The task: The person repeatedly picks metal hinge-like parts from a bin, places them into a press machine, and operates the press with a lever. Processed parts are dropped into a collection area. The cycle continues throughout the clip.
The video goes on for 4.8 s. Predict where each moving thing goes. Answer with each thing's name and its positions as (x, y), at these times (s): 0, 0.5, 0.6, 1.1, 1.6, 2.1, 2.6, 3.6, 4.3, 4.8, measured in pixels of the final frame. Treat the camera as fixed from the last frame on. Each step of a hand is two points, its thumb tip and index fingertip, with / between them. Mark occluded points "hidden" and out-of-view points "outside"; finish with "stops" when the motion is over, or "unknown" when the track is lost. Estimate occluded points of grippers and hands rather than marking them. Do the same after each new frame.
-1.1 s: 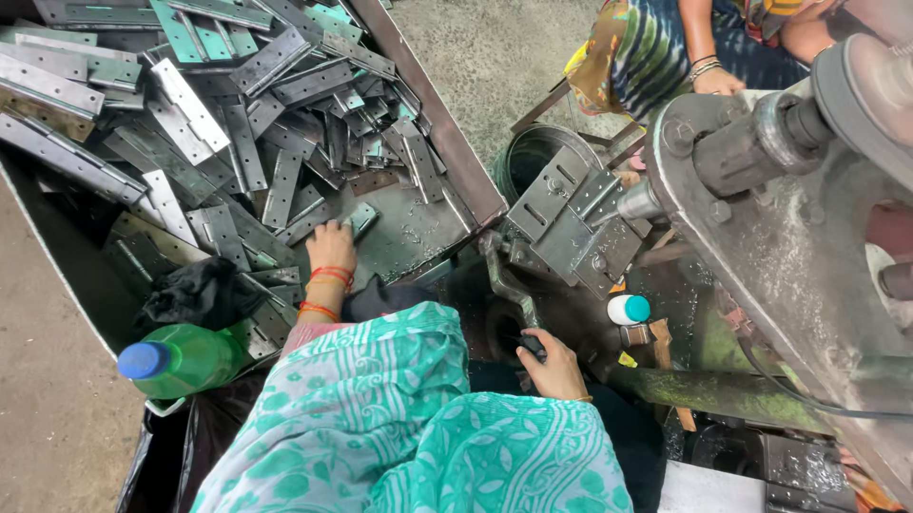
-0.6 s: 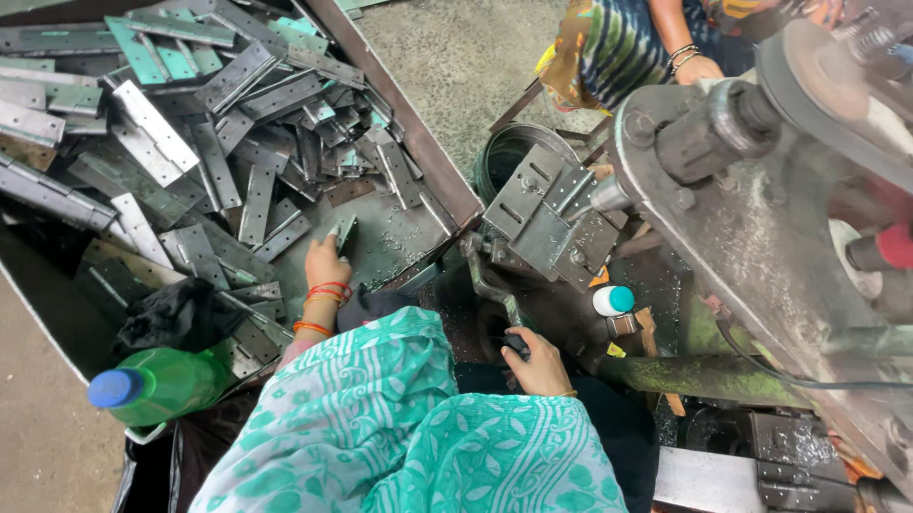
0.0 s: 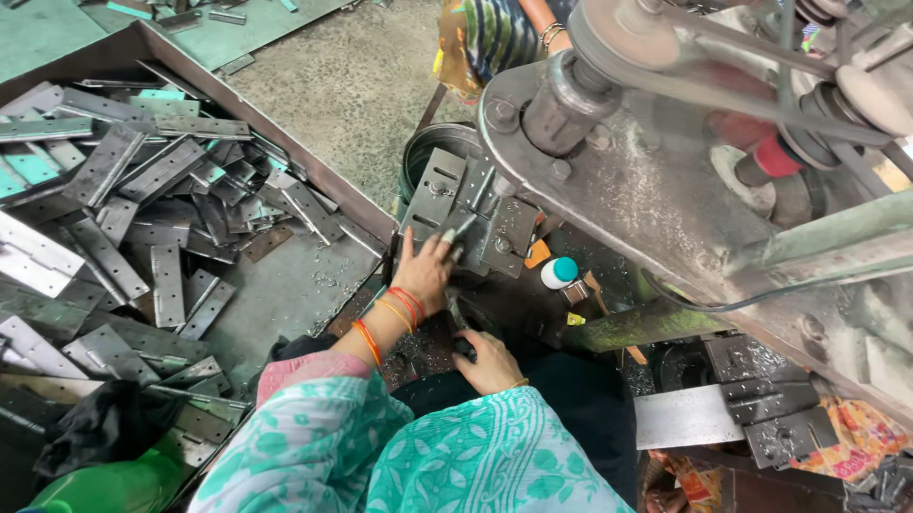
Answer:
steel hinge: (455, 235) (470, 233) (472, 232) (473, 226) (477, 215) (472, 214) (478, 211) (485, 197) (469, 210) (476, 204)
metal lever with black grip: (458, 321) (463, 325) (462, 328) (464, 342) (462, 339) (462, 338) (465, 328) (462, 350) (456, 333) (462, 329)
left hand: (449, 287)/(456, 247) (461, 268)/(477, 247) (458, 269)/(477, 248) (462, 261)/(460, 250) (471, 239)/(465, 231) (469, 251)/(462, 245) (469, 245)/(467, 235) (477, 232)/(474, 215) (464, 260)/(457, 259) (476, 235)/(472, 221)
right hand: (455, 356)/(457, 335) (460, 363)/(463, 341) (461, 369)/(463, 345) (456, 385)/(459, 354) (454, 378)/(455, 354) (454, 378)/(456, 352) (461, 370)/(463, 344) (456, 386)/(463, 359) (457, 367)/(456, 347) (460, 362)/(464, 342)

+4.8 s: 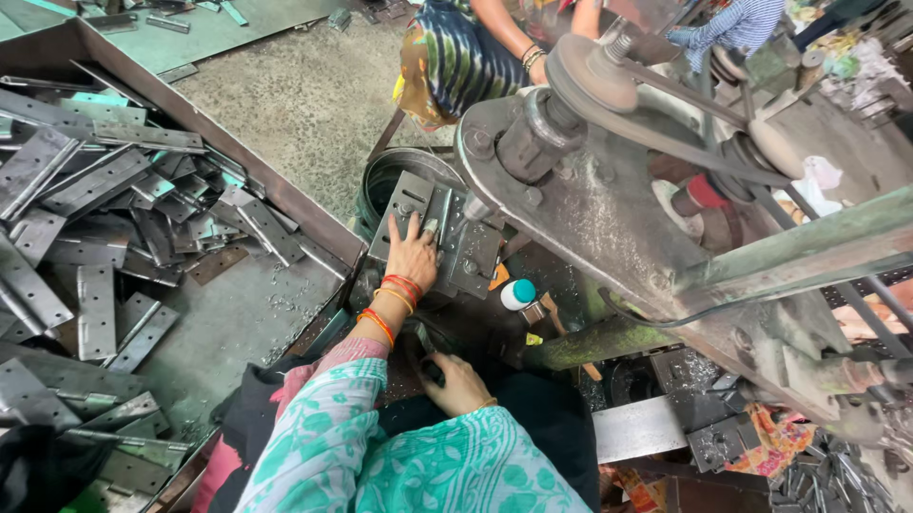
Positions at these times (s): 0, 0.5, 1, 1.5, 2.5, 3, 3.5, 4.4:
steel hinge: (437, 221) (430, 222) (440, 218) (432, 222) (425, 245) (426, 260) (453, 284) (438, 262)
left hand: (437, 251)/(433, 238) (423, 285)/(415, 279) (437, 245)/(435, 229) (419, 272)/(413, 266) (416, 293)/(407, 289) (421, 281)/(424, 267) (421, 263)/(431, 252) (429, 295)/(420, 264)
right hand: (424, 380)/(427, 360) (421, 386)/(422, 363) (423, 382)/(427, 359) (420, 385)/(424, 361) (421, 384)/(422, 361) (418, 382)/(423, 357) (473, 311)/(478, 302) (429, 331)/(438, 301)

